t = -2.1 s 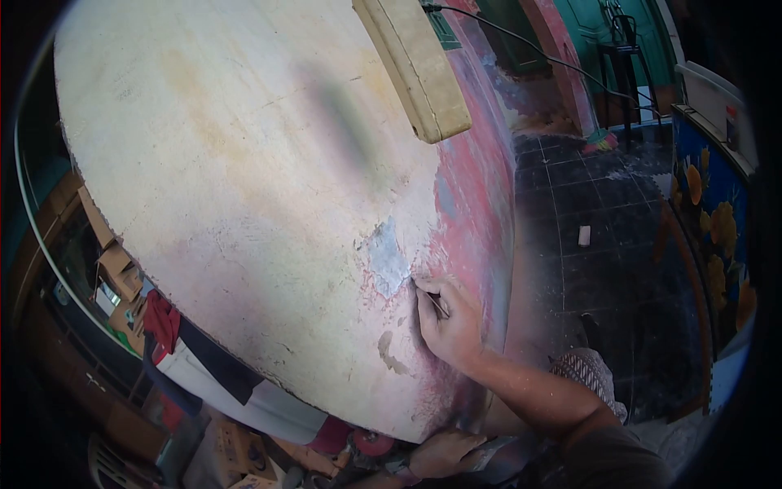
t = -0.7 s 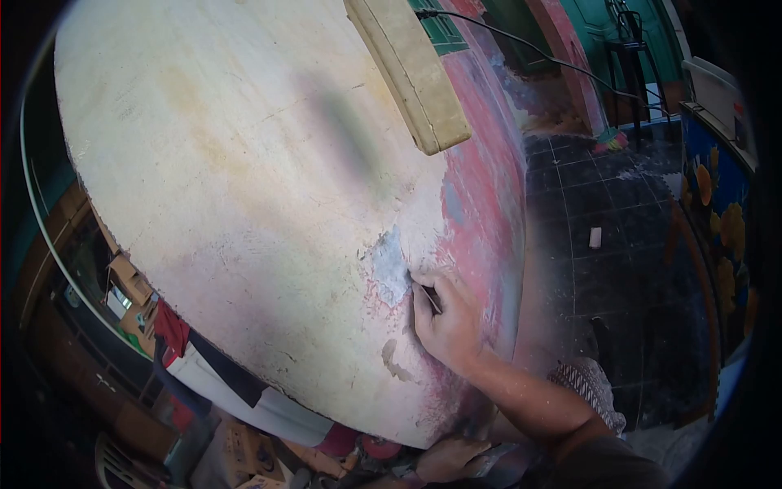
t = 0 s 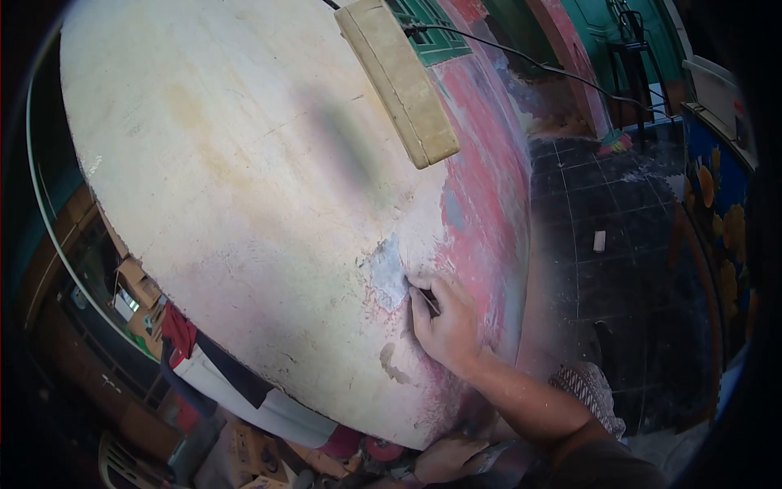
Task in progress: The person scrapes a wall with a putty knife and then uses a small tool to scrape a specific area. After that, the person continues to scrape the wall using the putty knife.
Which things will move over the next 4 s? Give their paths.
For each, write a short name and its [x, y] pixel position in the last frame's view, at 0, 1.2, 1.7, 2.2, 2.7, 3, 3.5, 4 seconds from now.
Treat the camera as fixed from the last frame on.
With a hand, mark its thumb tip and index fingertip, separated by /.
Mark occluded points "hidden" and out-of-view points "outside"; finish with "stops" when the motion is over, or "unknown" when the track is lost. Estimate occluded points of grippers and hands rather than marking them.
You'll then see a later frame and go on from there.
left hand: [483, 459]/[488, 443] [490, 453]/[503, 446] [490, 455]/[503, 450] [491, 456]/[506, 446] [489, 456]/[501, 446] [488, 457]/[496, 449] [487, 457]/[488, 450] [486, 457]/[485, 451]
right hand: [416, 293]/[416, 280] [422, 300]/[420, 298] [421, 296]/[421, 293] [415, 287]/[415, 280] [415, 285]/[411, 276] stops

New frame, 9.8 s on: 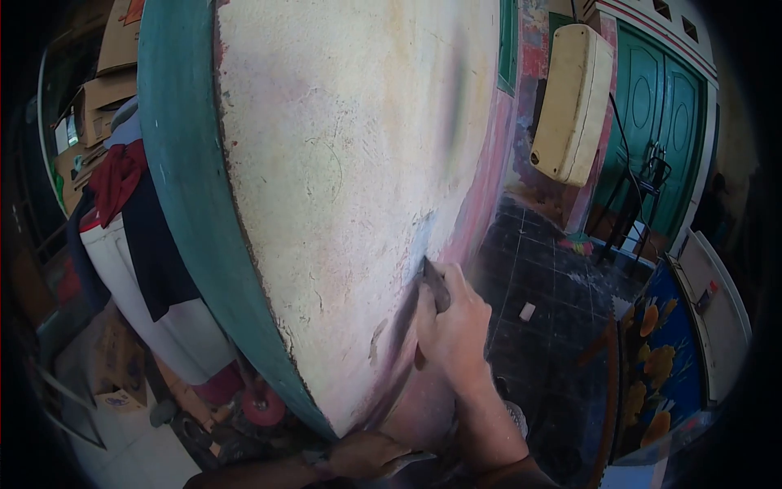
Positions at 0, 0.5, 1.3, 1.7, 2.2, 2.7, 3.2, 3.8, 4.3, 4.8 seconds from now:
metal putty knife with wooden handle: [437, 292] [434, 297] [441, 275] [440, 280] [443, 282] [445, 275] [445, 277] [442, 285] [443, 278] [414, 315]
right hand: [425, 288]/[431, 266] [427, 289]/[431, 266] [428, 273]/[434, 253] [429, 274]/[434, 250] [429, 271]/[436, 252] [435, 262]/[436, 248] [432, 256]/[437, 240] [429, 268]/[433, 251] [430, 268]/[435, 252] [404, 297]/[411, 274]

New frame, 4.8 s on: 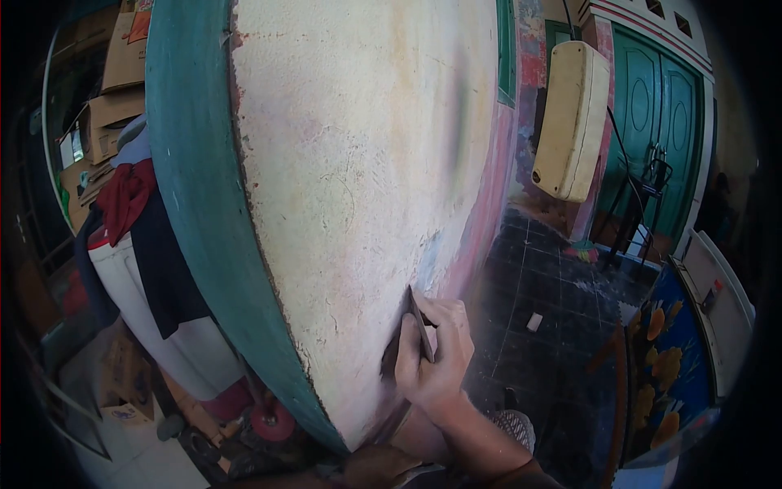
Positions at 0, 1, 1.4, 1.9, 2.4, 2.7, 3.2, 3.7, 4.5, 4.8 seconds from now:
metal putty knife with wooden handle: [423, 333] [432, 313] [435, 318] [427, 328] [419, 331] [434, 312] [438, 309] [434, 320] [440, 300] [435, 316]
right hand: [413, 315]/[419, 293] [420, 300]/[421, 292] [416, 304]/[423, 290] [416, 305]/[416, 295] [407, 308]/[416, 292] [418, 294]/[423, 281] [423, 291]/[427, 279] stops

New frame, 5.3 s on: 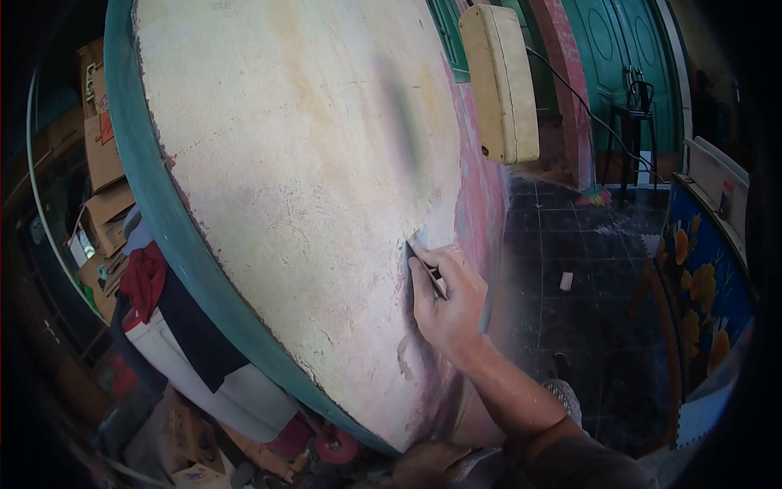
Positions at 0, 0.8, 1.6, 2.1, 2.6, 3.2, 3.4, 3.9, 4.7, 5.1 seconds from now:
metal putty knife with wooden handle: [433, 276] [422, 333] [426, 342] [425, 348] [428, 343] [429, 345] [432, 341] [428, 349] [431, 324] [452, 305]
right hand: [415, 268]/[418, 257] [406, 316]/[408, 301] [405, 319]/[414, 317] [406, 331]/[411, 328] [408, 327]/[412, 328] [406, 335]/[411, 330] [417, 326]/[421, 320] [409, 327]/[416, 319] [413, 315]/[417, 310] [445, 294]/[452, 290]

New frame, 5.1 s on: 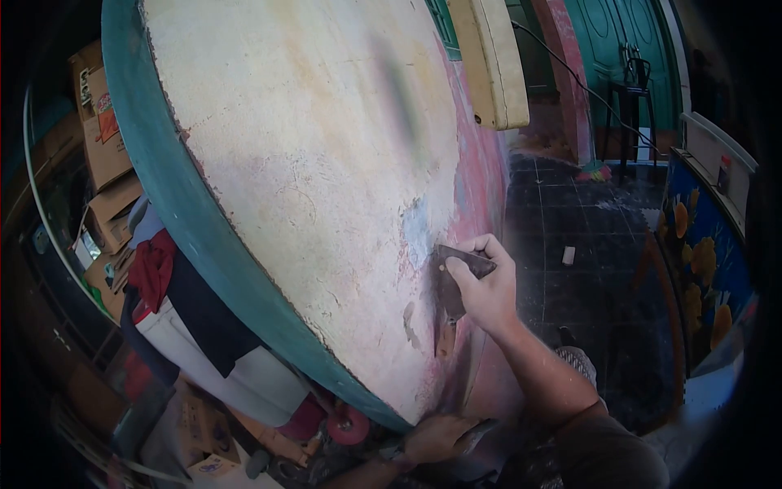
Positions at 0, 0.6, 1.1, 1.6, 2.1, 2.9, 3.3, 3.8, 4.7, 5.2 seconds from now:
metal putty knife with wooden handle: [455, 271] [468, 275] [450, 282] [453, 278] [452, 297] [436, 323] [432, 333] [434, 318] [433, 282] [439, 316]
wide metal scraper blade: [474, 434] [476, 436] [486, 439] [490, 437] [487, 438] [486, 438] [484, 442] [484, 441] stops
right hand: [447, 261]/[453, 257] [461, 263]/[460, 255] [440, 273]/[444, 263] [444, 276]/[447, 262] [438, 293]/[439, 281] [417, 308]/[419, 299] [417, 309]/[419, 308] [418, 298]/[421, 295] [412, 274]/[417, 266] [422, 293]/[425, 291]

